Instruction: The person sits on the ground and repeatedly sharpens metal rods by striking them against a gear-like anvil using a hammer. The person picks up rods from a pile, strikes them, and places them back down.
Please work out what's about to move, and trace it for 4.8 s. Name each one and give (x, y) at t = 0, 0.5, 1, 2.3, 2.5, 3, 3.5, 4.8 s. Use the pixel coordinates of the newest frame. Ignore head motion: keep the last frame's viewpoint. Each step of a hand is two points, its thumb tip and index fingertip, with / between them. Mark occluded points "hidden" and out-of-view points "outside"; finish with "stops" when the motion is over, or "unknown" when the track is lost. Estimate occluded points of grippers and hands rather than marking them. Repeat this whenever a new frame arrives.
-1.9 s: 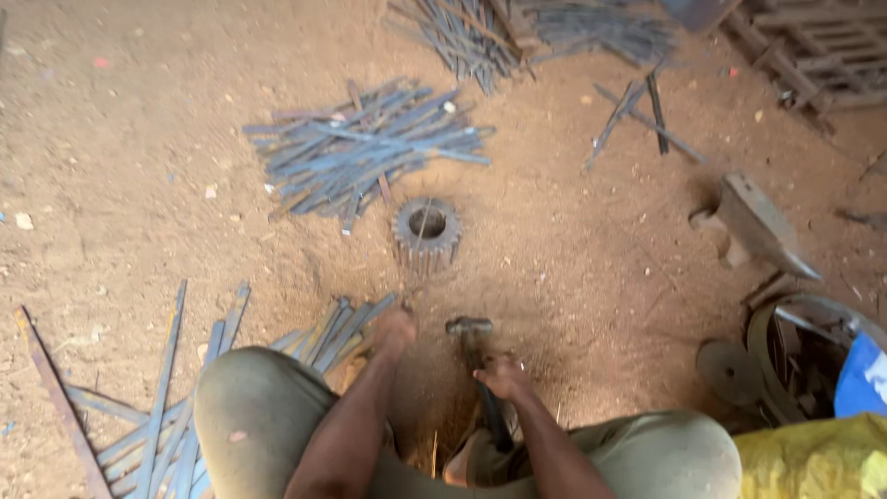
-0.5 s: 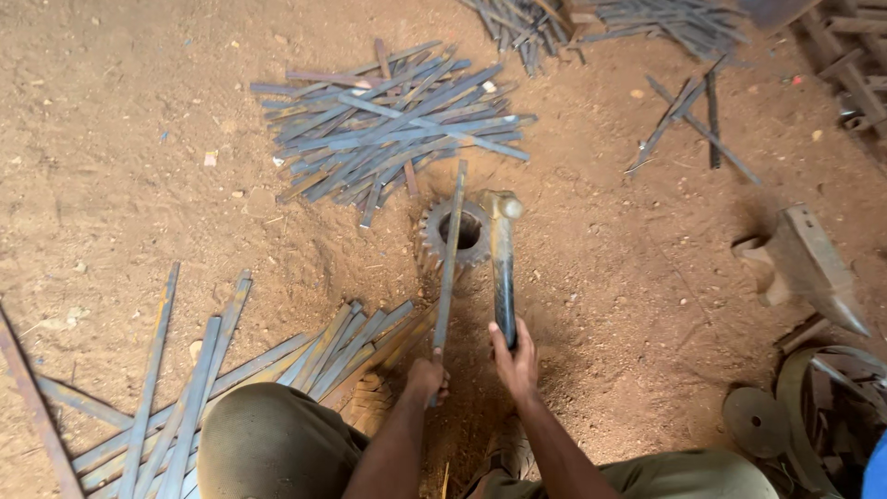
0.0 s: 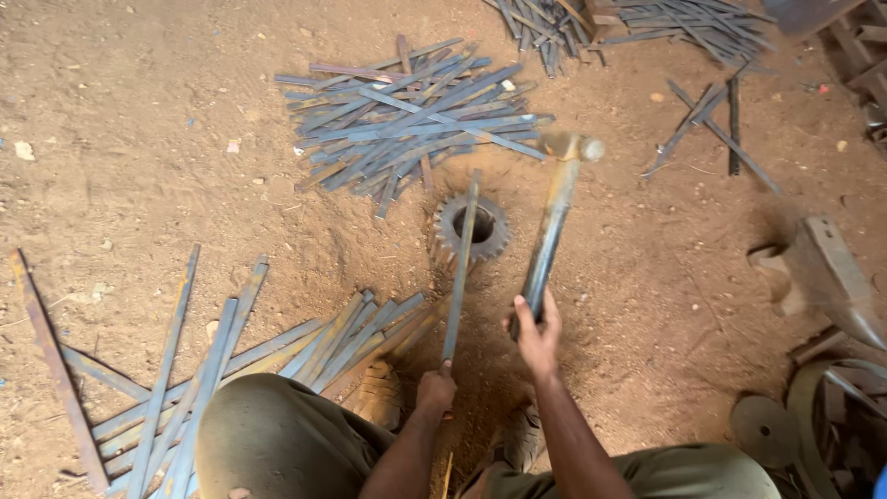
ball-peen hammer with black grip: (552, 229) (531, 216) (497, 242) (544, 362) (536, 333) (687, 293) (548, 234) (549, 374)
flat metal strip: (460, 277) (450, 301) (450, 306) (473, 253) (457, 272) (454, 289) (452, 286) (488, 259)
left hand: (446, 361)/(452, 390) (435, 382)/(439, 412) (432, 383)/(434, 415) (453, 335)/(448, 334) (429, 364)/(424, 356) (414, 384)/(410, 384) (420, 380)/(408, 387) (482, 302)/(502, 310)
right hand: (518, 301)/(525, 282) (514, 292)/(515, 293) (497, 291)/(494, 300) (521, 377)/(522, 383) (520, 361)/(519, 361) (563, 280)/(595, 273) (533, 305)/(535, 294) (537, 391)/(529, 409)

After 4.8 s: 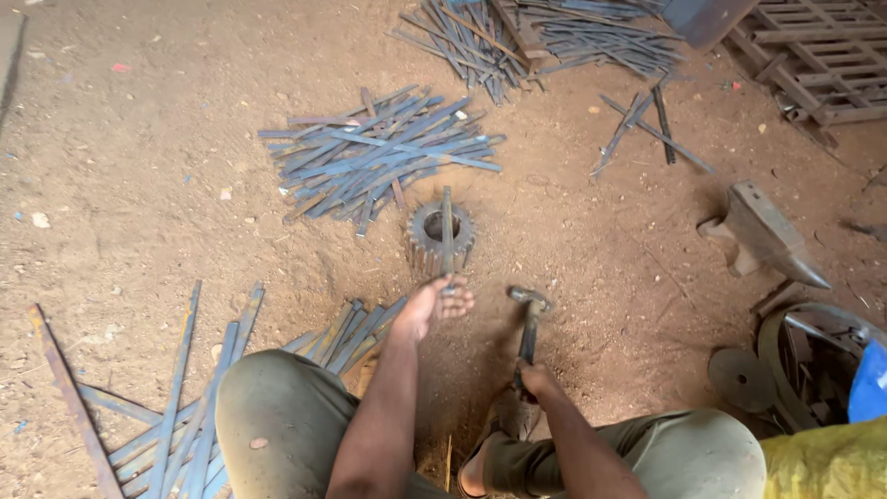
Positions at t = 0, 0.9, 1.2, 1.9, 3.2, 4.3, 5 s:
ball-peen hammer with black grip: (527, 344) (511, 293) (524, 229) (504, 219) (519, 334) (517, 317) (466, 246)
flat metal strip: (448, 240) (445, 229) (444, 234) (428, 235) (426, 223) (449, 218) (449, 256)
left hand: (448, 275)/(467, 281) (430, 288)/(425, 300) (425, 301)/(423, 314) (417, 288)/(408, 298) (415, 287)/(396, 296) (461, 275)/(467, 282) (441, 339)/(450, 350)
right hand: (518, 360)/(514, 378) (500, 347)/(510, 347) (500, 291)/(517, 281) (509, 295)/(524, 278) (506, 368)/(510, 378) (505, 354)/(508, 362) (475, 298)/(489, 290)

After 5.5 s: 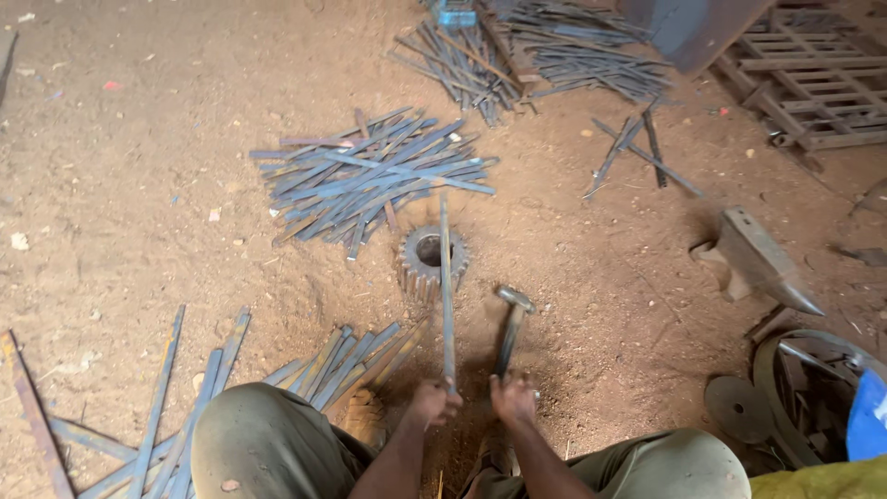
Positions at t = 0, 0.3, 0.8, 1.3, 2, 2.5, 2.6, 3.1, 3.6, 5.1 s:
ball-peen hammer with black grip: (506, 342) (508, 342) (508, 342) (508, 342) (513, 349) (516, 320) (511, 288) (471, 269) (475, 255) (538, 365)
flat metal strip: (446, 294) (475, 314) (501, 265) (430, 295) (460, 269) (444, 274) (446, 269) (446, 284) (445, 309) (467, 276)
left hand: (452, 388)/(458, 396) (495, 441)/(477, 446) (406, 301)/(393, 296) (429, 323)/(437, 327) (460, 286)/(477, 293) (432, 341)/(437, 365) (437, 344)/(442, 369) (442, 364)/(447, 385) (437, 389)/(445, 417) (466, 287)/(490, 301)
right hand: (491, 375)/(507, 377) (481, 355)/(488, 365) (568, 256)/(565, 246) (488, 407)/(523, 381) (481, 401)/(493, 403) (504, 371)/(508, 376) (501, 355)/(526, 349) (491, 326)/(503, 314) (488, 316)/(499, 303) (528, 394)/(544, 390)

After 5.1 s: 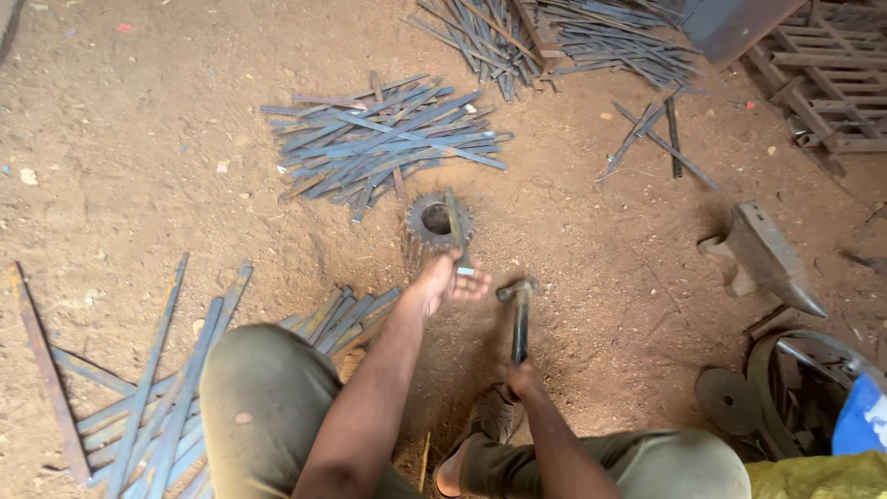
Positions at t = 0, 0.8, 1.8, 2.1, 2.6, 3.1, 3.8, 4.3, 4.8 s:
ball-peen hammer with black grip: (521, 330) (507, 287) (599, 150) (564, 171) (503, 272) (505, 312) (485, 332) (486, 318) (482, 249)
flat metal strip: (457, 236) (417, 244) (411, 263) (400, 279) (403, 268) (465, 243) (442, 252) (438, 242) (439, 250)
left hand: (456, 246)/(479, 262) (371, 298)/(370, 316) (363, 328)/(360, 346) (347, 346)/(346, 363) (362, 339)/(360, 356) (469, 261)/(489, 284) (424, 318)/(426, 329) (414, 317)/(413, 337) (417, 328)/(417, 347)
right hand: (508, 360)/(524, 357) (493, 335)/(503, 325) (538, 240)/(555, 226) (491, 232)/(514, 220) (492, 319)/(504, 318) (522, 366)/(535, 359) (476, 384)/(510, 357) (483, 364)/(494, 368) (469, 299)/(480, 288)

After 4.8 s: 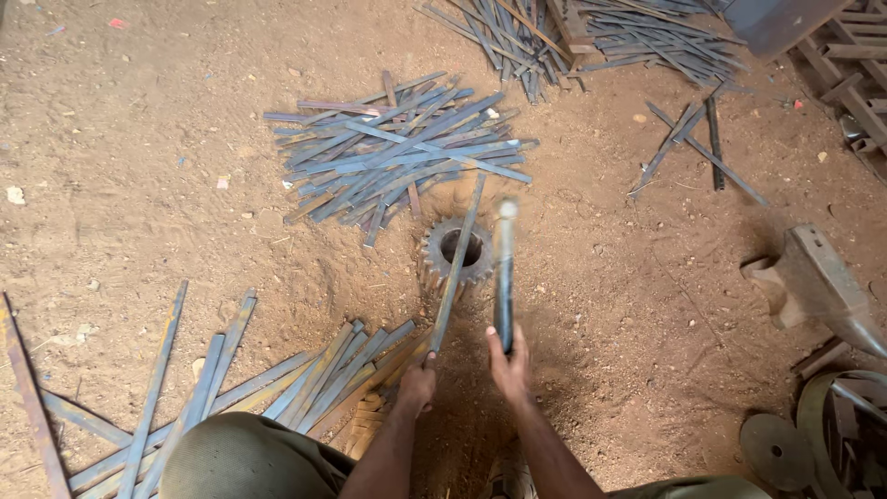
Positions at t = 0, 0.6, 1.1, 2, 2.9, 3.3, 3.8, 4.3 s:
ball-peen hammer with black grip: (504, 274) (511, 240) (513, 232) (543, 344) (550, 368) (551, 298) (592, 215) (539, 293)
flat metal strip: (456, 269) (445, 290) (441, 306) (461, 285) (447, 280) (445, 301) (440, 306) (442, 311)
left hand: (431, 354)/(431, 373) (422, 376)/(426, 404) (415, 398)/(416, 431) (454, 357)/(456, 362) (443, 364)/(436, 366) (413, 383)/(408, 405) (411, 397)/(415, 431) (415, 392)/(407, 416)
right hand: (490, 332)/(502, 317) (490, 311)/(496, 295) (496, 297)/(506, 273) (525, 372)/(522, 375) (544, 364)/(532, 375) (529, 332)/(538, 314) (526, 288)/(568, 264) (515, 333)/(537, 316)

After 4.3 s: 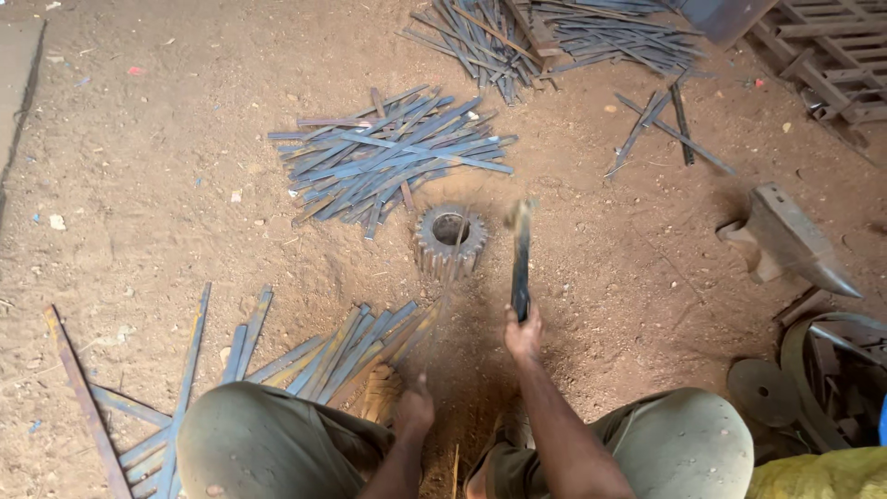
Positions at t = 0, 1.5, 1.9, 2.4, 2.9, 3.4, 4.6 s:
ball-peen hammer with black grip: (521, 263) (545, 346) (545, 346) (545, 346) (545, 346) (535, 337) (478, 260)
flat metal strip: (443, 298) (483, 272) (531, 307) (532, 326) (444, 264) (453, 244) (431, 284)
left hand: (424, 372)/(420, 398) (471, 363)/(457, 348) (399, 277)/(387, 275) (429, 371)/(411, 360) (415, 319)/(412, 344) (453, 259)/(477, 272) (410, 360)/(412, 370)
right hand: (510, 310)/(530, 293) (497, 326)/(517, 314) (564, 294)/(569, 290) (588, 305)/(586, 306) (546, 309)/(558, 313) (512, 390)/(544, 376) (486, 329)/(502, 301)

